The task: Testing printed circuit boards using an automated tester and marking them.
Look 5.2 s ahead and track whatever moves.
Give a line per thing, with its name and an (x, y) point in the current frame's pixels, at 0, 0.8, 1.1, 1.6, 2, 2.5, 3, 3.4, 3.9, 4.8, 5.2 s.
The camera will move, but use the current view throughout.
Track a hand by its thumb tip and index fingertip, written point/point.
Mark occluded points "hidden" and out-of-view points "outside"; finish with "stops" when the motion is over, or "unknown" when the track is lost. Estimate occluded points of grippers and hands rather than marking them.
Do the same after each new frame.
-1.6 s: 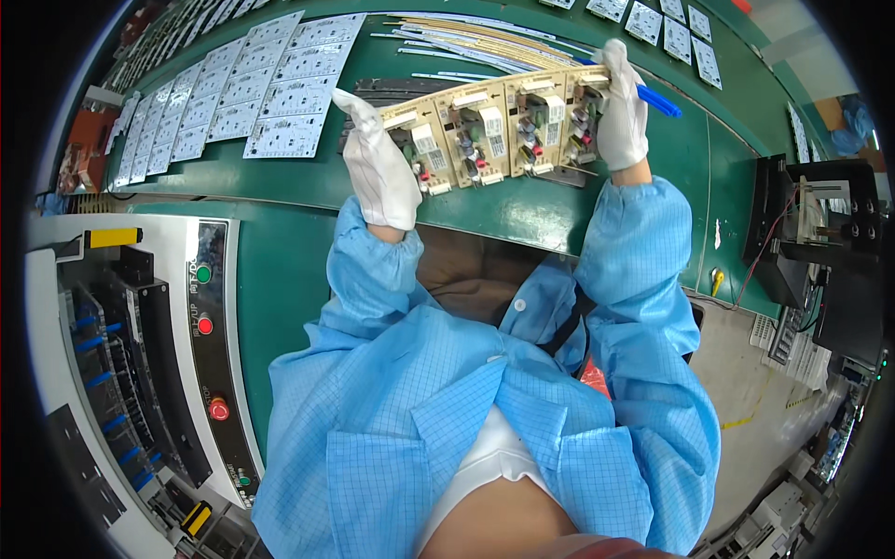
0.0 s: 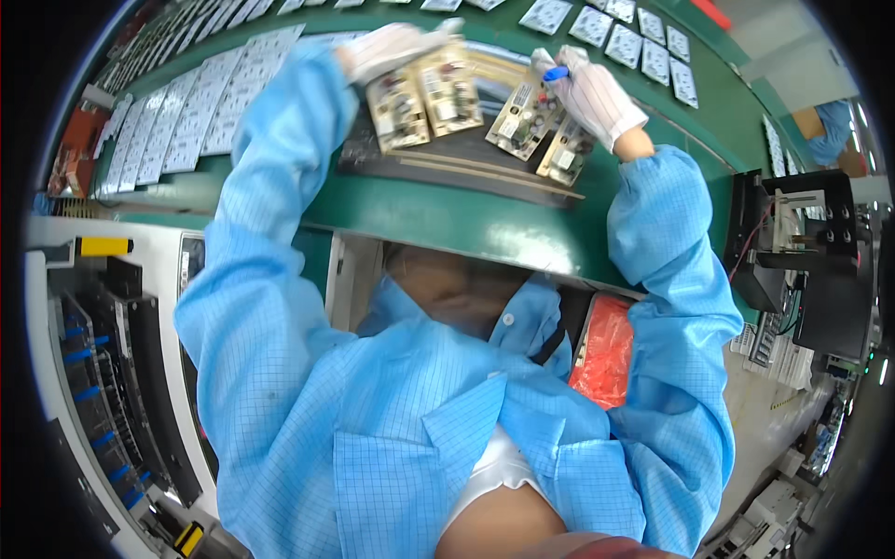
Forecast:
blue marker pen: (557, 74) (703, 124) (695, 122) (696, 121) (727, 74) (757, 151) (762, 128) (750, 130) (742, 123) (767, 1) (537, 143)
pair of small circuit boards: (424, 98) outside (620, 21) (720, 73) (702, 62) stops
pair of small circuit boards: (543, 133) (708, 103) (701, 105) (697, 103) (708, 99) stops
four-board circuit panel: hidden (768, 147) (768, 147) (768, 147) (768, 147) (768, 147) (756, 117) (754, 116) (750, 112) hidden (409, 113)
left hand: (449, 40)/(434, 64) outside (734, 33)/(709, 27) (722, 57)/(736, 54) (563, 204)/(581, 177) (443, 271)/(448, 247) (445, 281)/(449, 244) (471, 272)/(484, 227) (536, 245)/(569, 223) (602, 110)/(607, 80) (247, 411)/(232, 397)
right hand: (549, 70)/(558, 64) (705, 110)/(716, 111) (711, 124)/(711, 120) (710, 121)/(716, 115) (736, 67)/(735, 78) (758, 156)/(771, 163) (759, 118)/(763, 131) (751, 123)/(760, 132) (752, 120)/(755, 127) outside (501, 99)/(478, 82)

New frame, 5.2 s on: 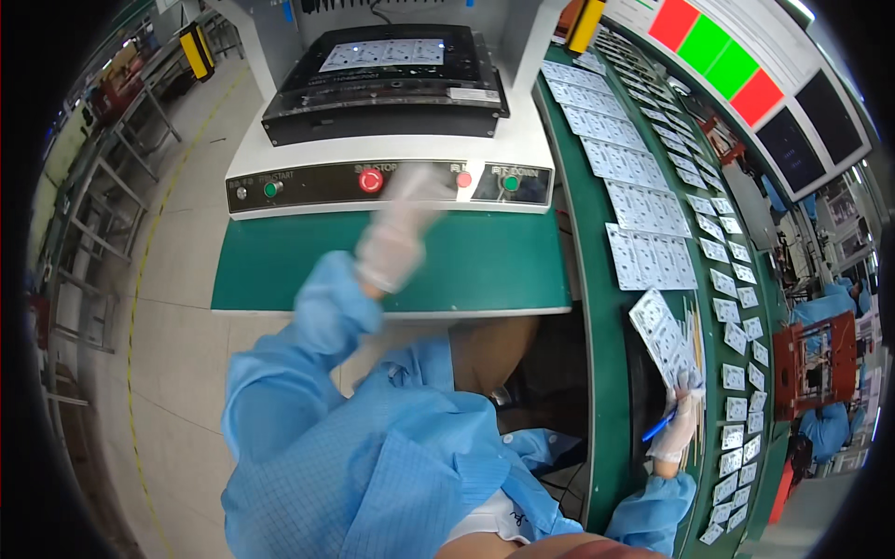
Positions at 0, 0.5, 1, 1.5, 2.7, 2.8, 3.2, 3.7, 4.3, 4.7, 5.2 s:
blue marker pen: (660, 425) (652, 324) (508, 241) (494, 254) (502, 275) stops
left hand: (416, 224)/(431, 210) (268, 211)/(274, 182) (268, 214)/(276, 188) (382, 247)/(412, 237) (512, 334)/(522, 317) (511, 332)/(521, 313) (524, 341)/(526, 319) (531, 420)/(526, 398) (535, 312)/(522, 340) (596, 221)/(585, 236) (615, 274)/(609, 273)
right hand: (684, 390)/(687, 373) (667, 276)/(660, 262) (504, 216)/(514, 197) (502, 224)/(511, 226) (511, 246)/(514, 248) (508, 244)/(509, 249) (511, 250)/(514, 251) stops

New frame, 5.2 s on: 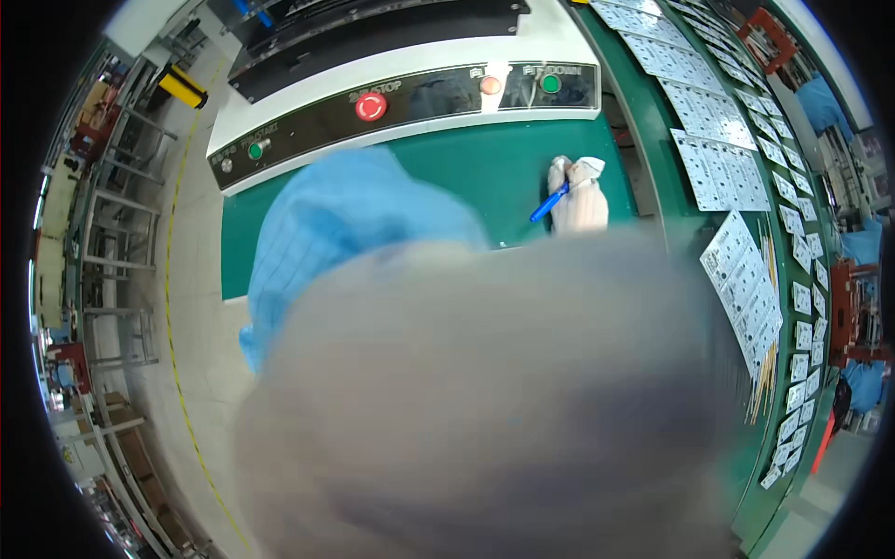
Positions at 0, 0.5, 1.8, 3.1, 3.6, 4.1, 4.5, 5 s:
left hand: (756, 212)/(748, 210) (711, 148)/(718, 138) (463, 144)/(516, 141) (449, 140)/(484, 118) (456, 139)/(483, 116) (450, 137)/(476, 123) (449, 140)/(478, 127) (454, 158)/(488, 157)

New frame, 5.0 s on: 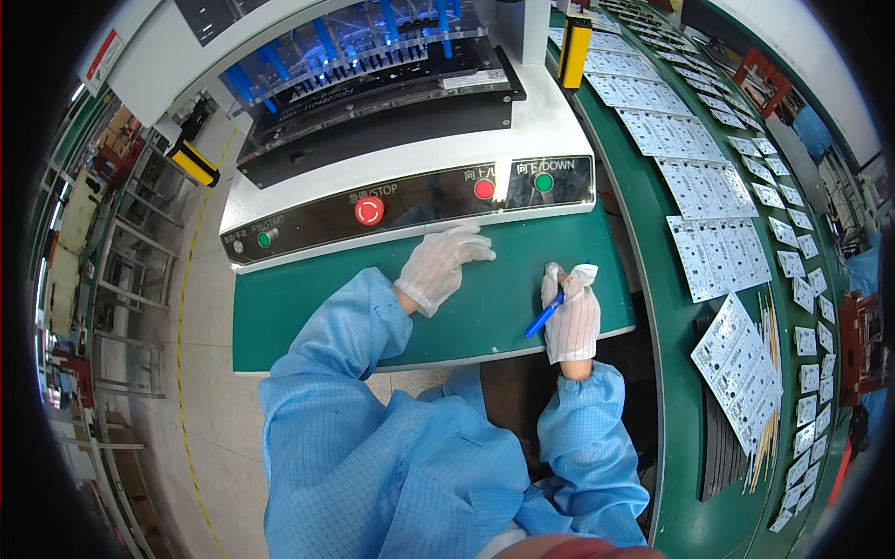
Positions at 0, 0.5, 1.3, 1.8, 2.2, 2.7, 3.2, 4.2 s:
blue marker pen: (545, 314) (548, 314) (559, 328) (737, 435) (736, 447) (781, 417) (449, 82) (385, 68)
four-board circuit panel: (737, 370) (737, 370) (737, 370) (732, 360) (748, 350) (798, 255) (380, 54) (370, 64)
four-board circuit panel: hidden hidden hidden (381, 54) (373, 48) (345, 39) (385, 291) (408, 310)
left hand: (455, 256)/(488, 254) (458, 255)/(489, 255) (457, 259)/(490, 255) (447, 252)/(484, 247) (348, 91)/(367, 65) (324, 55)/(341, 33) (395, 312)/(392, 291) (282, 221)/(278, 202)
right hand: (553, 277)/(559, 279) (556, 278)/(560, 272) (566, 291)/(575, 286) (728, 423)/(752, 398) (767, 405)/(763, 387) (796, 365)/(806, 338) (421, 67)/(429, 46) (363, 49)/(378, 46)

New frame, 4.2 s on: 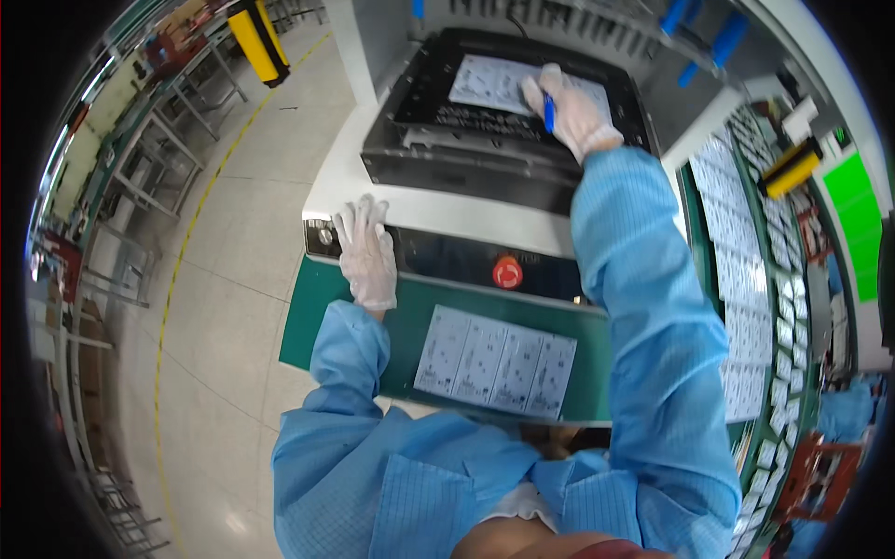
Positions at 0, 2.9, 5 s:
blue marker pen: (548, 112) outside (691, 546)
four-board circuit panel: (495, 362) (728, 525) (733, 500)
left hand: (379, 226)/(376, 201) (769, 466)/(755, 472) (728, 453)/(727, 464)
right hand: (535, 80)/(548, 81) outside (716, 540)/(723, 530)

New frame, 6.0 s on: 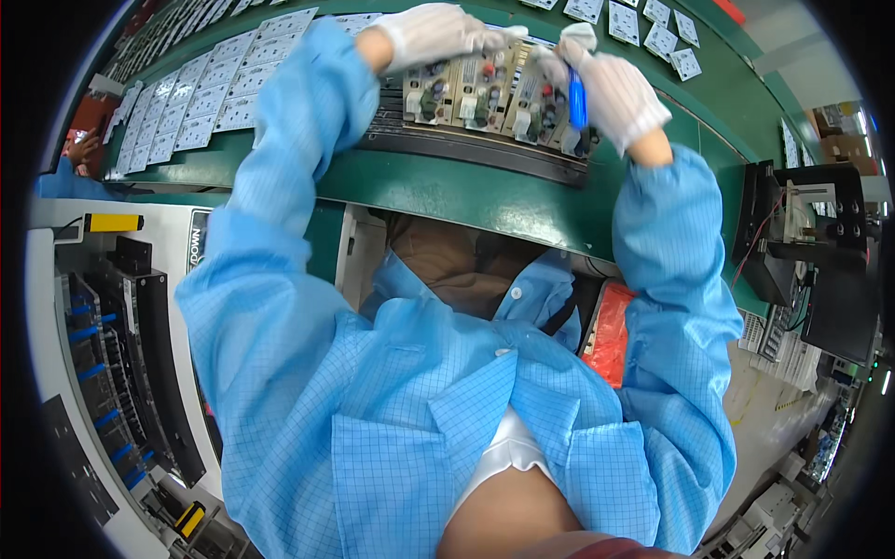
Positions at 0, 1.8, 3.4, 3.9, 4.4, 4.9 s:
four-board circuit panel: hidden hidden (753, 119) (753, 119) (783, 128) (807, 78)
left hand: (458, 49)/(490, 40) (704, 98)/(707, 97) (531, 253)/(553, 215) (545, 224)/(563, 190) (573, 210)/(578, 178) (668, 193)/(656, 195)

